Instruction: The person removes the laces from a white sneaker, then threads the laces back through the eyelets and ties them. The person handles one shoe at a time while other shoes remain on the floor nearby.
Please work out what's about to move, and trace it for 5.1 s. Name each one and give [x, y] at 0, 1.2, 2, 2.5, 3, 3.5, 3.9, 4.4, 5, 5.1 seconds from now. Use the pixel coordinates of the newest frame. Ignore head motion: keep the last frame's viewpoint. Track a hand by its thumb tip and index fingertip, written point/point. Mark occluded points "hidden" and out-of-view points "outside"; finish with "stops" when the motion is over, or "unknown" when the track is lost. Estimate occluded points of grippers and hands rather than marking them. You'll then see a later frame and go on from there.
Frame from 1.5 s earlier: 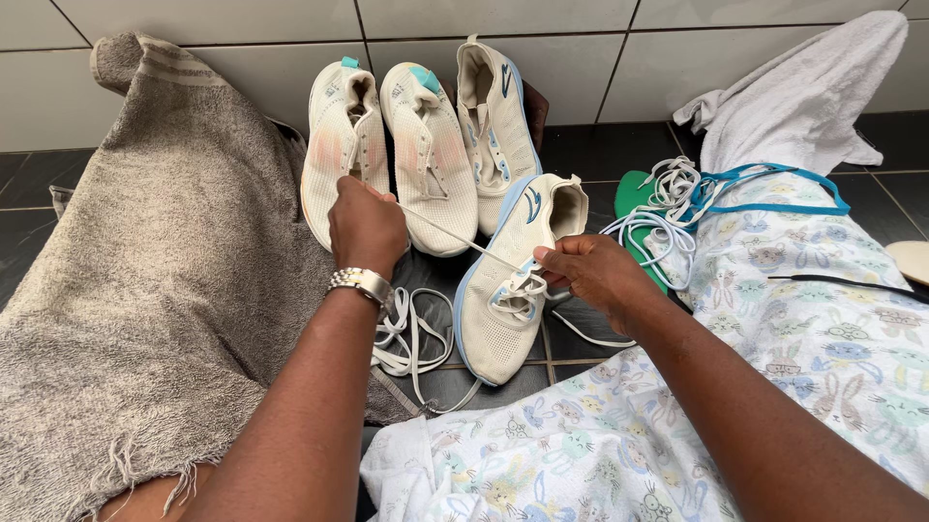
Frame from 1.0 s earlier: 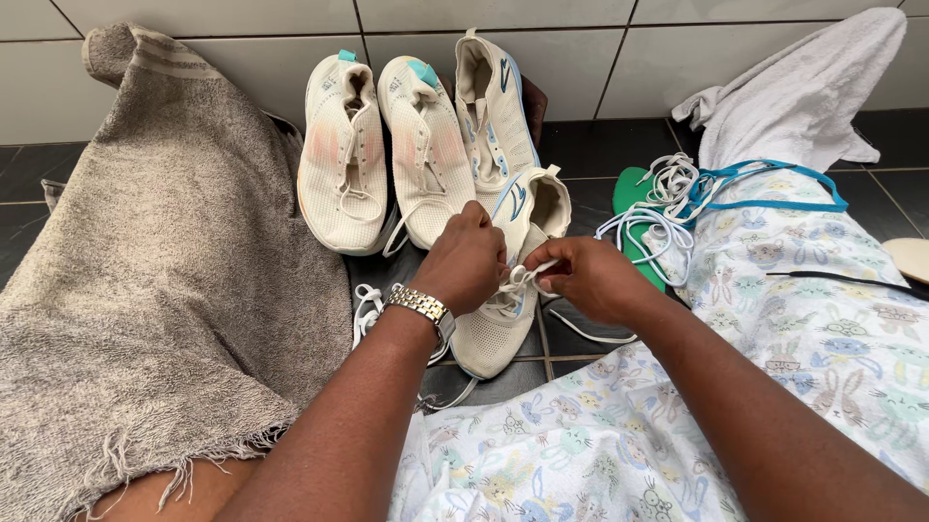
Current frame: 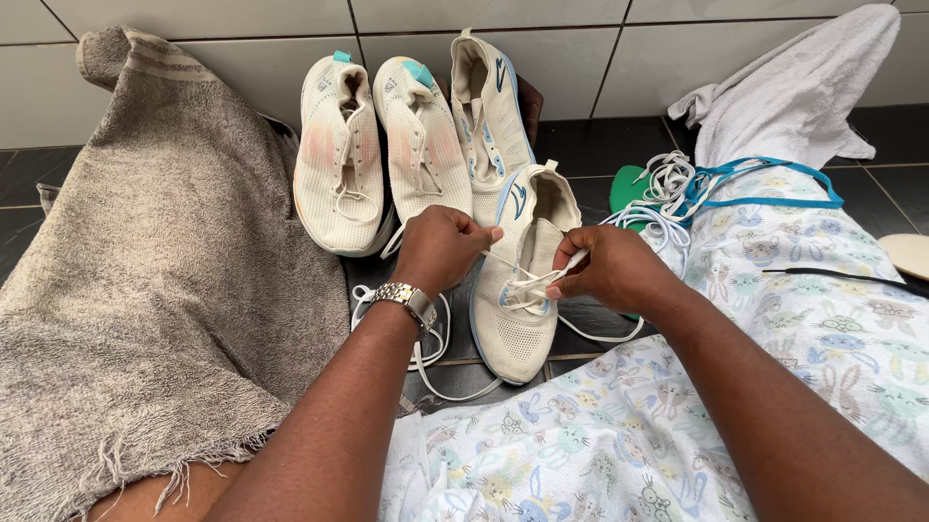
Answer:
left hand: [505, 239]/[478, 258] [480, 256]/[465, 247] [516, 288]/[524, 275] [531, 280]/[523, 276] [507, 271]/[516, 267] [517, 251]/[513, 260] [522, 269]/[510, 259] [503, 252]/[494, 237] [496, 250]/[489, 245] [506, 268]/[488, 255]
right hand: [550, 298]/[563, 280] [554, 278]/[564, 210] [545, 276]/[542, 286] [549, 267]/[543, 279] [545, 279]/[543, 272] [541, 271]/[537, 287] [537, 271]/[542, 275] [537, 255]/[559, 284] [560, 255]/[561, 270] [562, 256]/[568, 273]

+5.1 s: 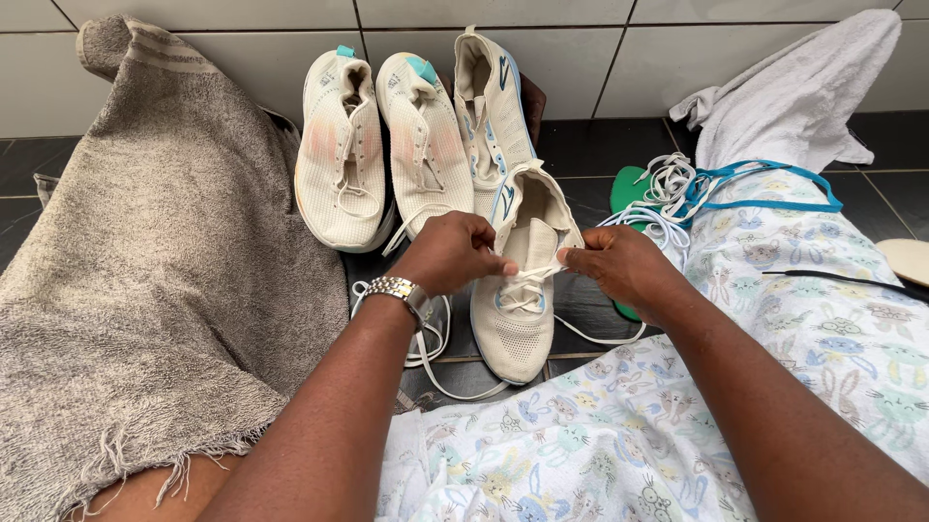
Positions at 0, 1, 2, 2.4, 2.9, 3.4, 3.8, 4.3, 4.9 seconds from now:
white sneaker with blue trim: [521, 274] [523, 285] [523, 285] [523, 285] [523, 285] [523, 285] [527, 275] [541, 274] [542, 275]
white shoelace: [527, 278] [531, 254] [525, 240] [528, 235] [546, 269] [533, 250] [506, 271] [555, 264] [557, 262]
left hand: [508, 267]/[491, 253] [558, 263]/[558, 256] [519, 200]/[525, 221] [420, 191]/[427, 211] [454, 191]/[419, 207] [470, 144]/[488, 155] [498, 100]/[503, 112] [557, 241]/[551, 241] [554, 252]/[552, 247]
right hand: [564, 256]/[570, 273] [546, 233]/[539, 219] [542, 228]/[536, 225] [664, 163]/[647, 167] [650, 165]/[638, 169] [568, 277]/[557, 286] [574, 241]/[587, 264] [580, 252]/[576, 258] [581, 248]/[575, 255]

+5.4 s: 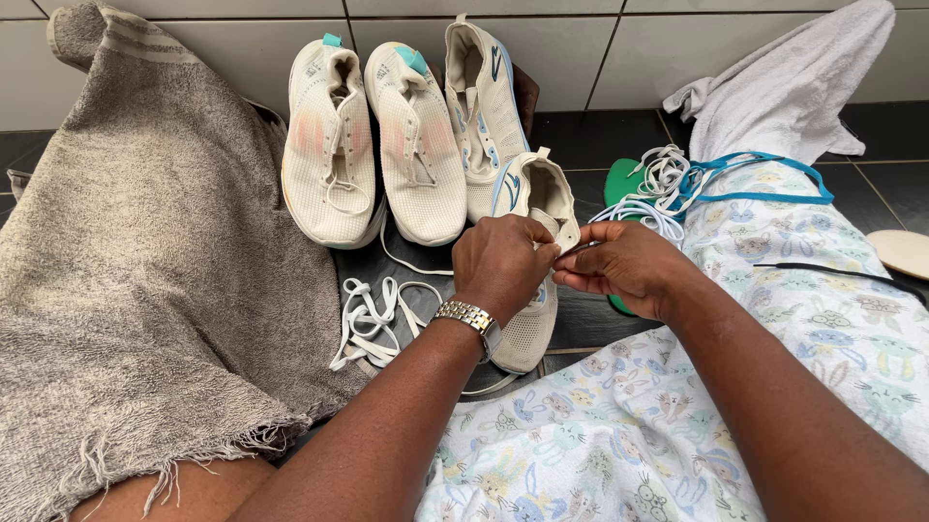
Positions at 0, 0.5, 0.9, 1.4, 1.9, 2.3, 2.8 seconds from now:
white sneaker with blue trim: [537, 273] [538, 275] [539, 270] [540, 273] [527, 277] [514, 275] [505, 270]
white shoelace: [552, 261] [551, 263] [561, 247] [556, 255] [559, 240] [570, 231] [496, 270]
left hand: [559, 251]/[549, 247] [556, 256]/[550, 253] [555, 246]/[537, 259] [552, 237]/[539, 252] [526, 232]/[515, 252] [503, 236]/[499, 255] [502, 223]/[500, 247]
right hand: [567, 257]/[559, 251] [556, 259]/[559, 265] [571, 246]/[573, 254] [556, 258]/[568, 260] [589, 232]/[593, 236] [708, 201]/[694, 196] [509, 250]/[528, 243]

